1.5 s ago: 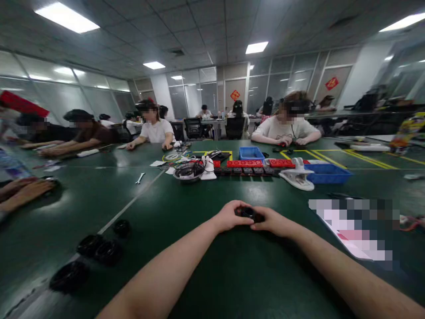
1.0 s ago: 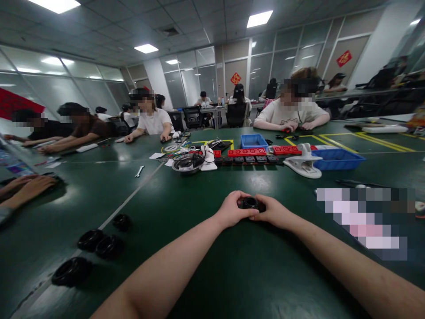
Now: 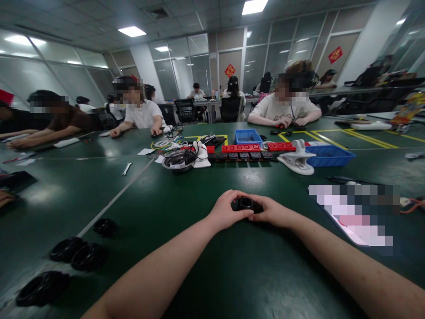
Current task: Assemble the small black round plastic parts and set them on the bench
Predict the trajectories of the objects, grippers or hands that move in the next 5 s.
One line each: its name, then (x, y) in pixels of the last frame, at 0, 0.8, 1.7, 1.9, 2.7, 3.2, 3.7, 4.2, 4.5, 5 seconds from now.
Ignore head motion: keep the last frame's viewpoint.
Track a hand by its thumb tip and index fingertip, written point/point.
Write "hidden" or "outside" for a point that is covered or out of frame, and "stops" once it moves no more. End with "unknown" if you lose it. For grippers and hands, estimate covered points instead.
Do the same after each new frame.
right hand: (249, 219)/(237, 200) (247, 221)/(237, 204) (242, 213)/(247, 205) (244, 221)/(240, 205) (248, 220)/(239, 207) (245, 219)/(245, 207) (245, 210)/(249, 208) (248, 219)/(240, 198) (247, 220)/(237, 205) (245, 219)/(243, 208)

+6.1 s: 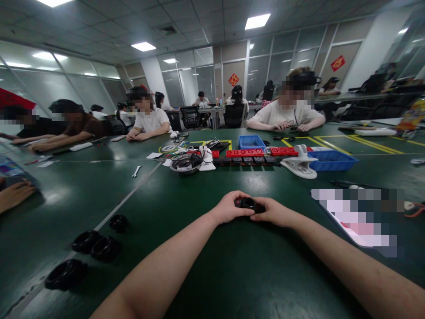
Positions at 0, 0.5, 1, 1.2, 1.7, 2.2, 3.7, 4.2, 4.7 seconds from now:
right hand: (252, 219)/(243, 206) (252, 219)/(243, 206) (247, 216)/(253, 209) (248, 213)/(255, 208) (250, 218)/(244, 203) (253, 219)/(247, 210) (250, 217)/(247, 206) stops

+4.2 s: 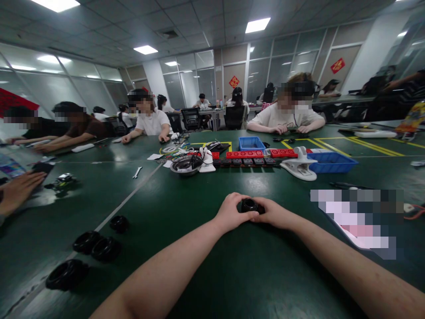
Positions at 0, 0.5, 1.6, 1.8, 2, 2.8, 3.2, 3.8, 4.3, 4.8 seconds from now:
left hand: (256, 214)/(252, 199) (256, 214)/(253, 200) (256, 211)/(251, 198) (255, 212)/(251, 199) (255, 215)/(253, 199) (257, 217)/(253, 202) (257, 215)/(251, 201) (255, 212)/(248, 200) (259, 224)/(255, 206) (260, 223)/(255, 206)
right hand: (252, 219)/(246, 207) (252, 219)/(245, 207) (247, 212)/(253, 208) (246, 216)/(246, 199) (252, 219)/(243, 198) (252, 221)/(244, 207) (249, 219)/(252, 209) (246, 217)/(248, 205) (257, 226)/(245, 210) (257, 226)/(246, 210)

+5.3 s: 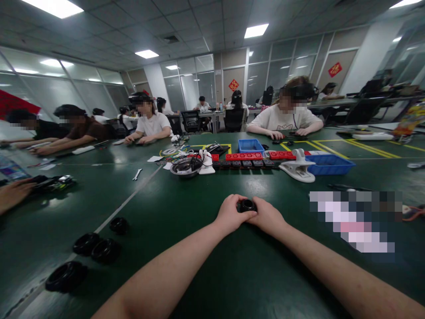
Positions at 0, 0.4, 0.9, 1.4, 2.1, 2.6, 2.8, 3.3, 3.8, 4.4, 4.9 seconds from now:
right hand: (246, 216)/(251, 209) (244, 216)/(248, 206) (251, 222)/(243, 210) (251, 222)/(246, 211) (247, 212)/(251, 209) (249, 221)/(241, 205) (252, 223)/(243, 210) (253, 225)/(244, 209) (253, 224)/(245, 211) (247, 212)/(252, 208) (251, 221)/(243, 207)

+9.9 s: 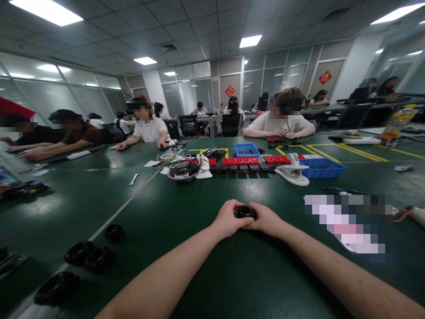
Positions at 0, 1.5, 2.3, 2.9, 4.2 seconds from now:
left hand: (252, 221)/(244, 208) (250, 222)/(245, 208) (248, 215)/(238, 208) (249, 219)/(242, 198) (248, 215)/(242, 201)
right hand: (243, 226)/(248, 216) (248, 227)/(243, 215) (244, 220)/(249, 216) (243, 225)/(242, 206) (243, 220)/(248, 215)

